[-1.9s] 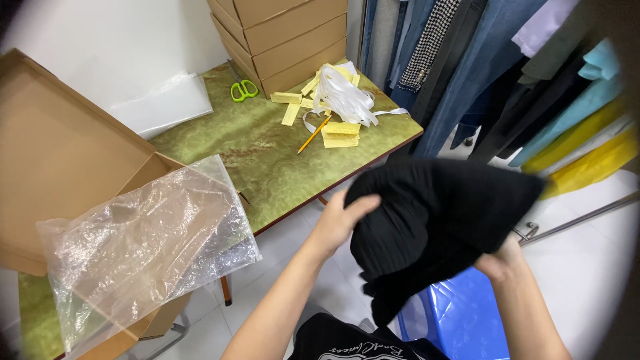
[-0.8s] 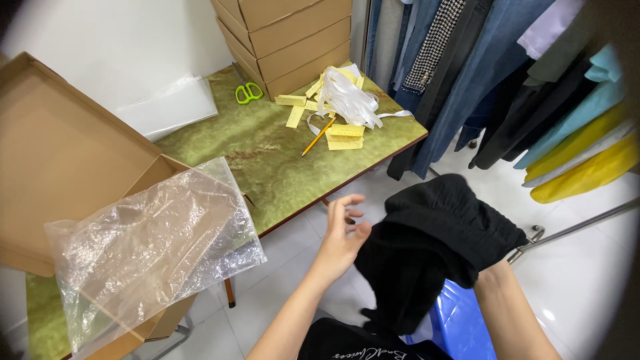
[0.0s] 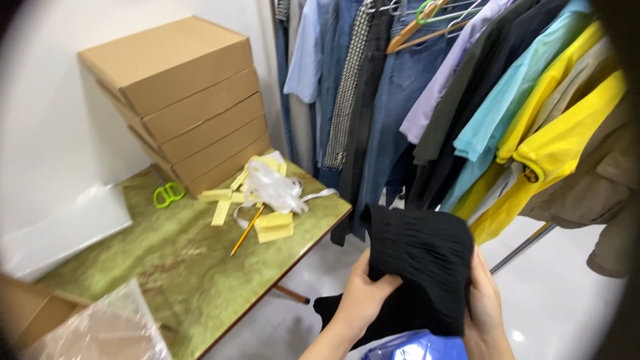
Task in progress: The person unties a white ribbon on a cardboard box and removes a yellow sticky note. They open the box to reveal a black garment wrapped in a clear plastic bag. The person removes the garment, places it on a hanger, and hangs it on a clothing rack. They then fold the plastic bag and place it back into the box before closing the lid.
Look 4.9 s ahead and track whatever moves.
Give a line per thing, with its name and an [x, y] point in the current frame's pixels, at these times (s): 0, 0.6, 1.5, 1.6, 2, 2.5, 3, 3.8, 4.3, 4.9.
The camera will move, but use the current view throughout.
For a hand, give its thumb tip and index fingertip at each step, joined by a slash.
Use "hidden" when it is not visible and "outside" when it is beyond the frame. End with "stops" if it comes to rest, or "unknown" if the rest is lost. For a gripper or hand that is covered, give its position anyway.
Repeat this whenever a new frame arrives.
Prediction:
black shorts: [415, 270] [433, 158] [420, 109] [417, 108] [408, 108] [412, 135] [433, 129] [418, 123] [427, 150] [432, 150]
green plastic hanger: [430, 12] [430, 12] [430, 12] outside outside outside [509, 61] [492, 151] [489, 147] [469, 126]
left hand: [400, 275]/[397, 248] [423, 144]/[427, 127] [430, 95]/[435, 90] [427, 94]/[433, 89] [418, 95]/[424, 89] [433, 108]/[438, 103] [453, 95]/[457, 97] [438, 93]/[443, 88] [403, 85]/[407, 89] [406, 110]/[414, 104]
right hand: [470, 248]/[462, 231] [461, 148]/[465, 134] outside outside outside outside [560, 78]/[577, 61] [525, 153]/[508, 166] [542, 149]/[535, 158] [483, 115]/[484, 115]

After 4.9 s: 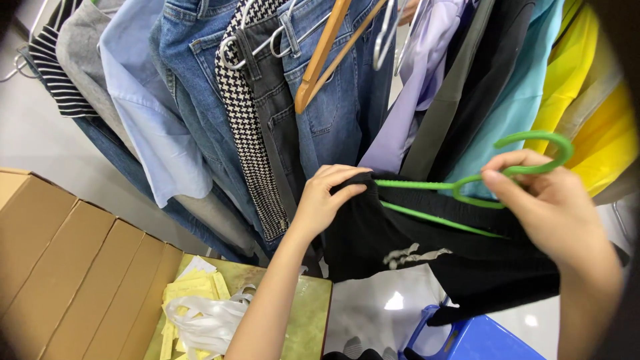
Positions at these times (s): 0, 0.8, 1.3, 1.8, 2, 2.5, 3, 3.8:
black shorts: [440, 250] [437, 262] [435, 240] [441, 232] [433, 225] [408, 222] [328, 169] [351, 130]
green plastic hanger: [470, 195] [450, 213] [431, 177] [433, 163] [427, 157] [422, 88] outside outside
left hand: [363, 187]/[369, 172] [397, 206]/[392, 201] [370, 160]/[373, 158] [346, 117]/[347, 80] [343, 61]/[346, 13] [322, 47]/[368, 42] [292, 97]/[309, 81] [352, 131]/[343, 106]
right hand: [487, 177]/[487, 176] [463, 197]/[448, 196] [542, 256]/[504, 219] [556, 299]/[470, 220] [520, 265]/[455, 221] [456, 285]/[426, 174] [316, 87]/[347, 33] [359, 10]/outside

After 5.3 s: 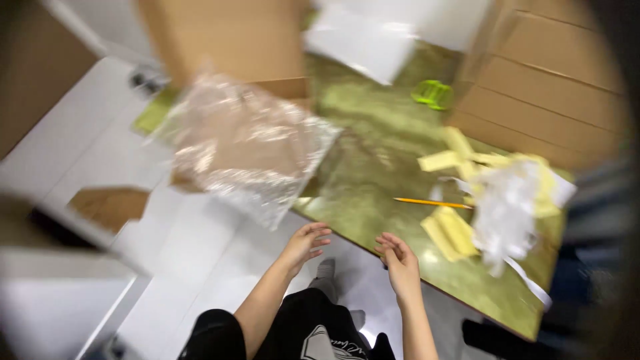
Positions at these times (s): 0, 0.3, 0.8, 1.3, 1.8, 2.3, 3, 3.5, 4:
clear plastic bag: [250, 148] [250, 148] [261, 151] [272, 165] [265, 172] [272, 170] [270, 165] [262, 145] [257, 143]
left hand: [318, 232]/[325, 226] [262, 225]/[253, 224] [282, 216]/[280, 220] [176, 176]/[188, 170] [173, 239]/[182, 239] [153, 151]/[160, 153] [150, 121]/[150, 120] [175, 131]/[179, 128] [304, 217]/[306, 232]
right hand: [386, 247]/[382, 236] [318, 242]/[312, 236] [306, 199]/[299, 211] [334, 201]/[331, 204] [345, 175]/[348, 184] [329, 124]/[337, 122] [332, 123]/[329, 131] [344, 143]/[345, 150] [316, 219]/[314, 230]

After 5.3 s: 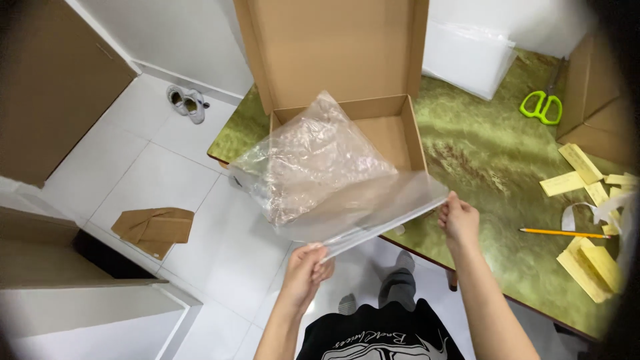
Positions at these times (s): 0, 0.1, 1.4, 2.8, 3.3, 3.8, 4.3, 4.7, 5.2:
clear plastic bag: [335, 185] [326, 191] [322, 208] [409, 191] [377, 209] [381, 205] [367, 215] [348, 193] [338, 204]
left hand: [328, 249]/[316, 271] [318, 254]/[305, 276] [257, 241]/[263, 241] [324, 213]/[338, 215] [302, 222]/[311, 235] [309, 226]/[311, 227] [299, 231]/[299, 233] [248, 196]/[260, 190] [313, 204]/[311, 196]
right hand: [451, 190]/[450, 206] [449, 187]/[449, 205] [366, 184]/[374, 196] [484, 162]/[494, 146] [449, 223]/[450, 229] [462, 232]/[470, 236] [428, 250]/[430, 248] [420, 233]/[421, 238] [348, 283]/[350, 280]

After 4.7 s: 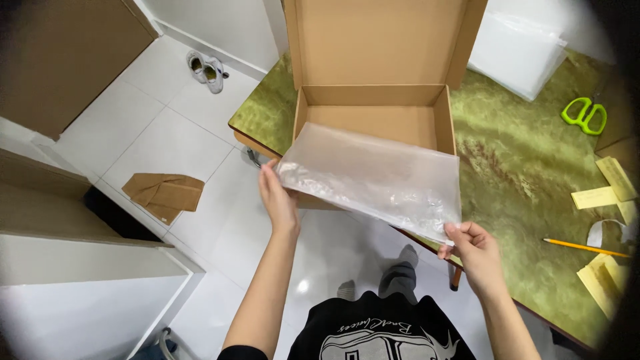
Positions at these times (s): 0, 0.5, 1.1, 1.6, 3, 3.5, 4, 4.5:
clear plastic bag: [372, 180] [359, 190] [475, 216] outside [500, 37] stops
cardboard box with hinged lid: [373, 92] [373, 92] [373, 92] [373, 92] [370, 101] [368, 97] [369, 113] [369, 144]
left hand: [272, 170]/[284, 166] [336, 186]/[334, 178] [421, 183]/[426, 183] [577, 74]/[565, 80] [332, 159]/[332, 152] [287, 186]/[286, 173] [285, 175]/[282, 162] [263, 175]/[275, 174]
right hand: [444, 228]/[444, 234] [363, 269]/[364, 266] [607, 232]/[522, 188] outside outside [466, 3]/[454, 7] [484, 60]/[504, 57] [482, 161]/[480, 159]

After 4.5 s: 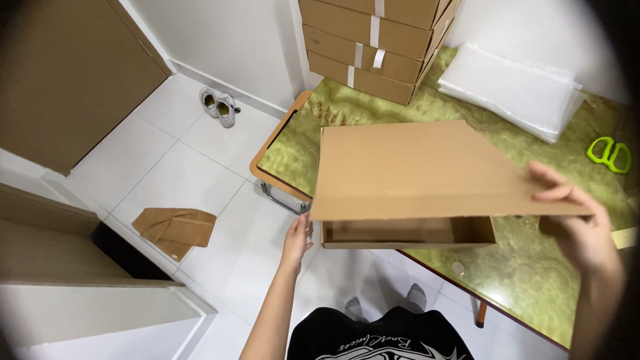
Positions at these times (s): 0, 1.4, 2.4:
cardboard box with hinged lid: [410, 185] [443, 170] [422, 133]
left hand: [301, 216]/[309, 214] [293, 153]/[301, 179] [297, 104]/[308, 92]
right hand: [544, 208]/[542, 206] [572, 192]/[584, 163] [583, 106]/[550, 107]

